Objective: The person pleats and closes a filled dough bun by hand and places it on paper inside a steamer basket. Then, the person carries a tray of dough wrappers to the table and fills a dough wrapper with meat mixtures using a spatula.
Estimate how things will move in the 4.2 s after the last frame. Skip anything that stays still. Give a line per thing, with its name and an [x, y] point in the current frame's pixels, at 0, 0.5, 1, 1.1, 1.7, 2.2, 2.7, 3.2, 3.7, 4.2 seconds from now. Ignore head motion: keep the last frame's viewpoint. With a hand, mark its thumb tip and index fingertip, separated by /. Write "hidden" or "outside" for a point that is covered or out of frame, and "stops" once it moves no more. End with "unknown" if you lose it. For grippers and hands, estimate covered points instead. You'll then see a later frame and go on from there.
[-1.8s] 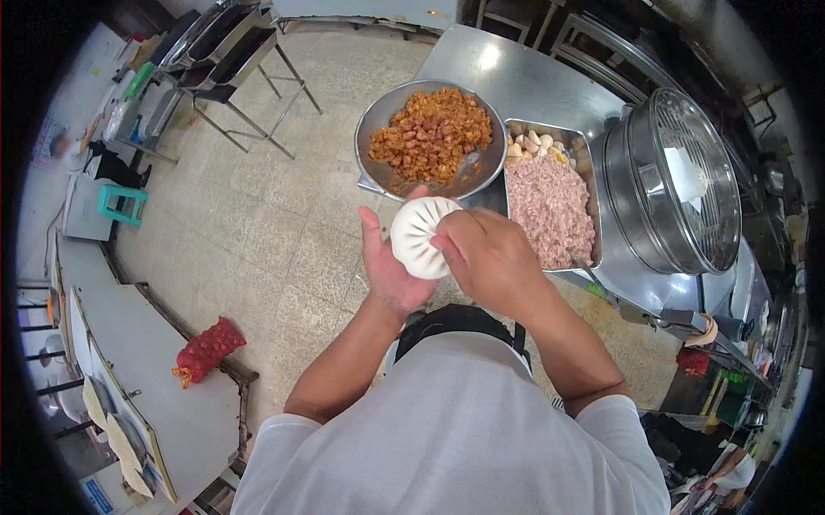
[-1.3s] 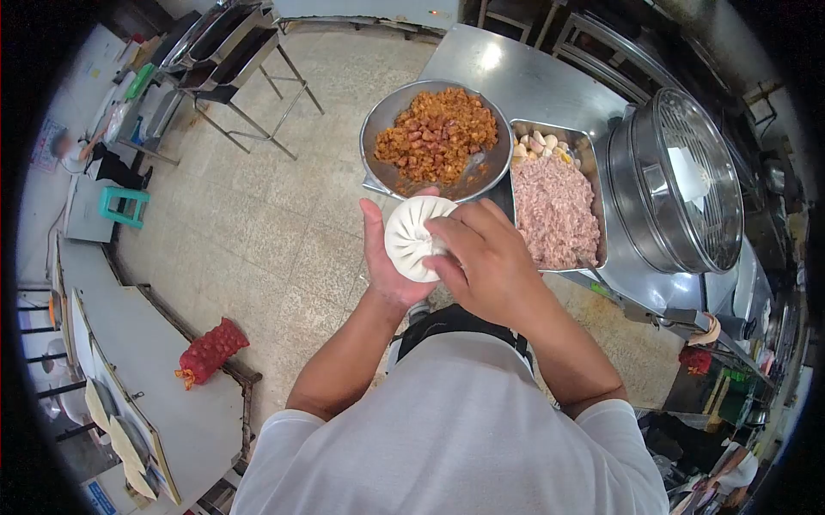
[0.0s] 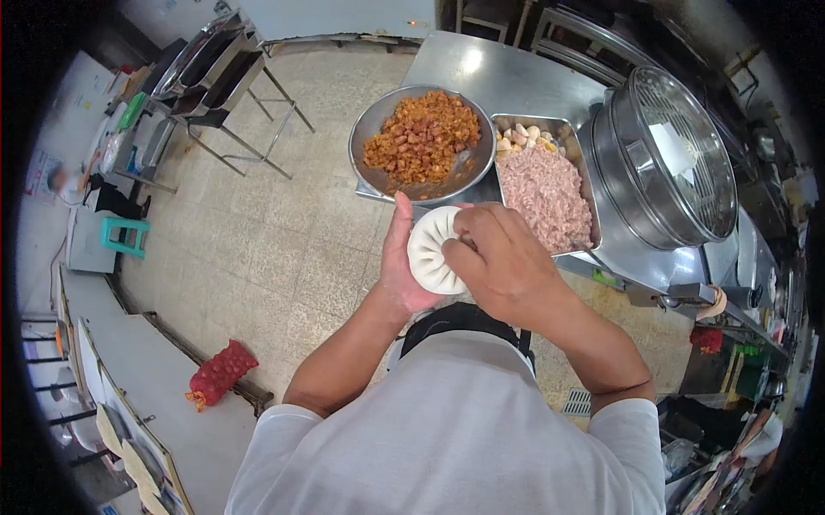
pleated dough bun: [442, 250] [532, 279] [513, 261] [490, 253] [426, 231] [466, 249] [528, 265] [525, 247] [536, 198] [579, 228]
left hand: [397, 195]/[470, 205] [484, 221]/[555, 231] [465, 202]/[538, 215] [442, 194]/[518, 207] [398, 174]/[467, 199] [435, 188]/[503, 216] [485, 207]/[555, 229] [482, 185]/[555, 215] [479, 142]/[537, 156] [546, 201]/[572, 186]
right hand: [460, 271]/[462, 257] [555, 309]/[547, 286] [528, 288]/[529, 274] [506, 280]/[507, 265] [440, 248]/[443, 231] [476, 274]/[481, 257] [546, 278]/[551, 260] [546, 263]/[552, 248] [597, 203]/[562, 168] [636, 244]/[597, 195]

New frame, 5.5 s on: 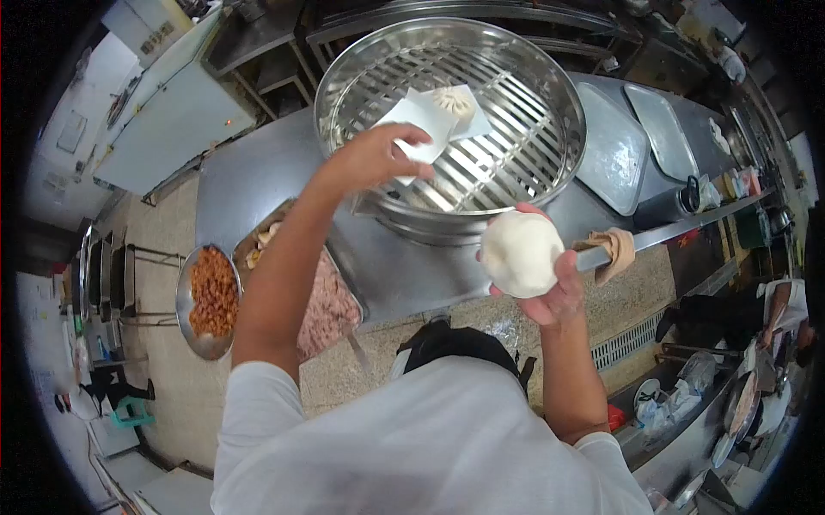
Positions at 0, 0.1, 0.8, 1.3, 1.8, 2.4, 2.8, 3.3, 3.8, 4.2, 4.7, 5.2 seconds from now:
pleated dough bun: [522, 254] [533, 232] [557, 203] [599, 199] [600, 174] [493, 163] [503, 159] [491, 160] hidden hidden hidden hidden
single white paper square: hidden hidden [402, 141] [424, 106] [507, 148] [488, 186] [499, 170] [487, 178] [487, 178] [487, 178] hidden hidden
stack of white paper squares: [419, 129] [419, 129] [419, 129] [419, 129] [419, 129] [419, 129] [419, 129] [419, 129] [403, 128] [405, 126] [400, 201] [321, 477]
left hand: [429, 174]/[423, 143] [411, 140]/[398, 117] [391, 124]/[380, 115] [421, 80]/[419, 72] [475, 147]/[476, 140] [472, 166]/[465, 153] [470, 139]/[469, 136] [478, 135]/[476, 146] [385, 92]/[377, 110] [377, 84]/[373, 93] [272, 285]/[298, 260] [236, 514]/[233, 488]
right hand: [577, 255]/[518, 205] [588, 236]/[532, 188] [600, 197]/[551, 169] [640, 192]/[593, 167] [623, 181]/[600, 147] [495, 182]/[485, 139] [541, 177]/[525, 122] [497, 187]/[488, 142] [423, 143]/[432, 134] [422, 129]/[418, 120] [379, 153]/[374, 138] [253, 496]/[257, 504]

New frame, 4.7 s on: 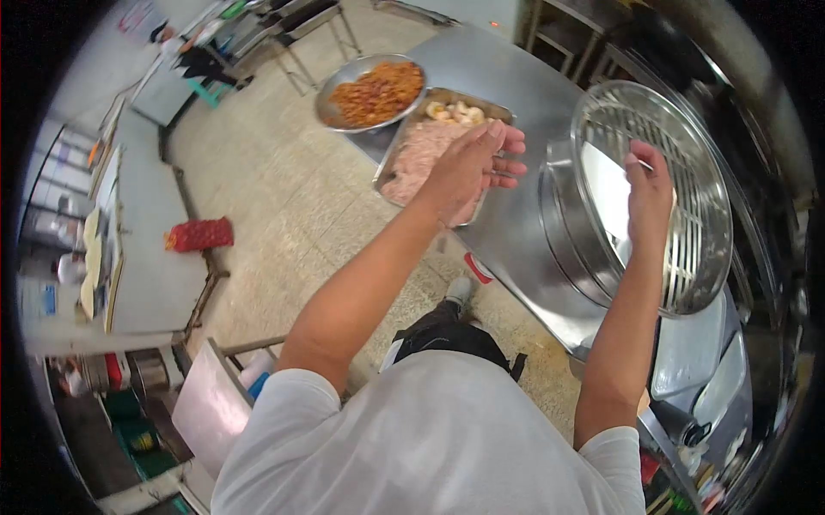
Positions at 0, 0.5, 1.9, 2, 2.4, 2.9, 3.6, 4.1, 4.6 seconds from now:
stack of white paper squares: [611, 196] [438, 252] hidden hidden hidden hidden hidden hidden hidden
left hand: [498, 129]/[517, 142] [194, 227]/[221, 208] [118, 372]/[119, 356] [118, 379]/[117, 363] [112, 399]/[108, 383] [111, 439]/[107, 427] [117, 464]/[113, 454] [121, 461]/[117, 452] [117, 452]/[114, 444]
right hand: [620, 160]/[624, 150] [231, 230]/[224, 238] [119, 347]/[124, 346] [117, 355]/[121, 353] [111, 375]/[111, 377] [107, 419]/[108, 421] [113, 445]/[114, 446] [107, 432]/[109, 433] [106, 410]/[107, 409]

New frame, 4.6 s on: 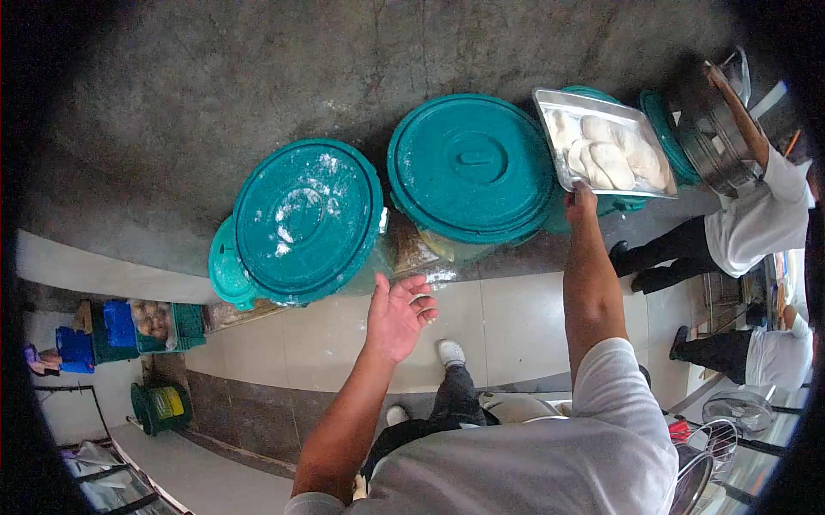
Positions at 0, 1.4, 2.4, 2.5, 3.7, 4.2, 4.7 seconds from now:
metal tray of dough wrappers: [606, 144] outside outside outside outside outside outside
round flat dough wrapper: [611, 165] outside outside outside outside outside outside
left hand: [373, 277]/[419, 282] outside outside outside outside outside outside
right hand: [575, 179]/[574, 185] outside outside outside outside outside outside

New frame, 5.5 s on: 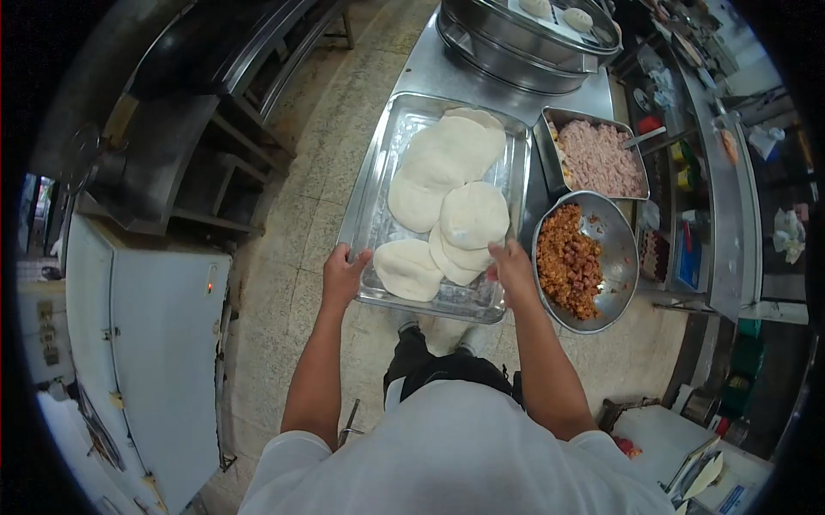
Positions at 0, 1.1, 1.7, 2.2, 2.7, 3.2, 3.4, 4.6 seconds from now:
metal tray of dough wrappers: [441, 203] [452, 191] stops
round flat dough wrapper: [474, 214] [480, 203] [529, 314] [616, 376] [685, 302] [679, 238] [673, 225] [657, 324]
flat metal spatula: [643, 136] [643, 136] [643, 136] [643, 136] [643, 136] [641, 148] [619, 137] [554, 180]
left hand: [372, 252]/[349, 263] [452, 182]/[458, 189] [457, 390]/[487, 284] [586, 452]/[566, 398] [675, 361]/[674, 295] [671, 274]/[667, 223] [670, 252]/[656, 211] [655, 367]/[640, 329]
right hand: [491, 246]/[492, 252] [493, 194]/[499, 178] [577, 301]/[563, 286] [629, 334]/[606, 365] [720, 243]/[688, 258] [673, 157]/[668, 150] [652, 136]/[648, 133] [605, 172]/[595, 176]

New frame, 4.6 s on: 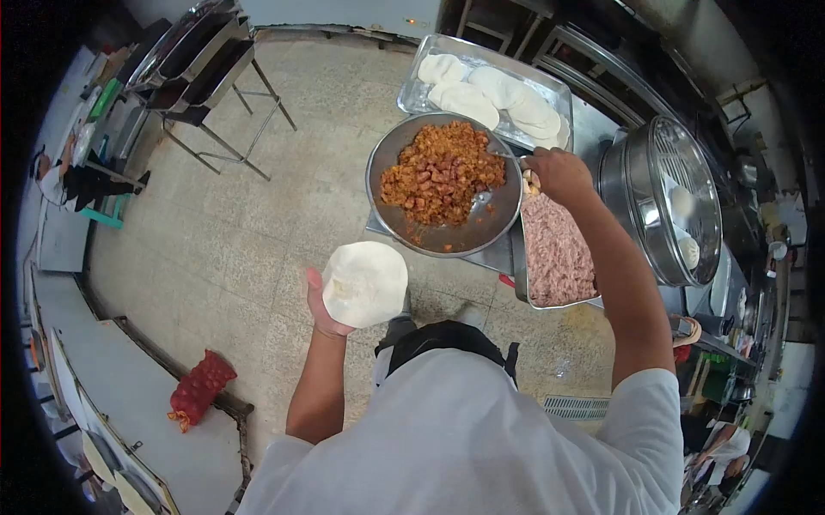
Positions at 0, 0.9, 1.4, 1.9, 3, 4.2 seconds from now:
round flat dough wrapper: [365, 283] [424, 299] [417, 279] [412, 291] [408, 284] [407, 278]
flat metal spatula: [521, 161] [492, 213] [471, 235] [451, 283] [469, 263] [445, 262]
left hand: [304, 270]/[362, 249] [381, 293]/[413, 270] [381, 270]/[405, 251] [384, 294]/[400, 269] [388, 285]/[400, 265] [389, 274]/[400, 255]
right hand: [543, 169]/[536, 166] [535, 223]/[519, 217] [508, 245]/[493, 236] [501, 290]/[486, 283] [499, 274]/[486, 264] [492, 280]/[479, 271]

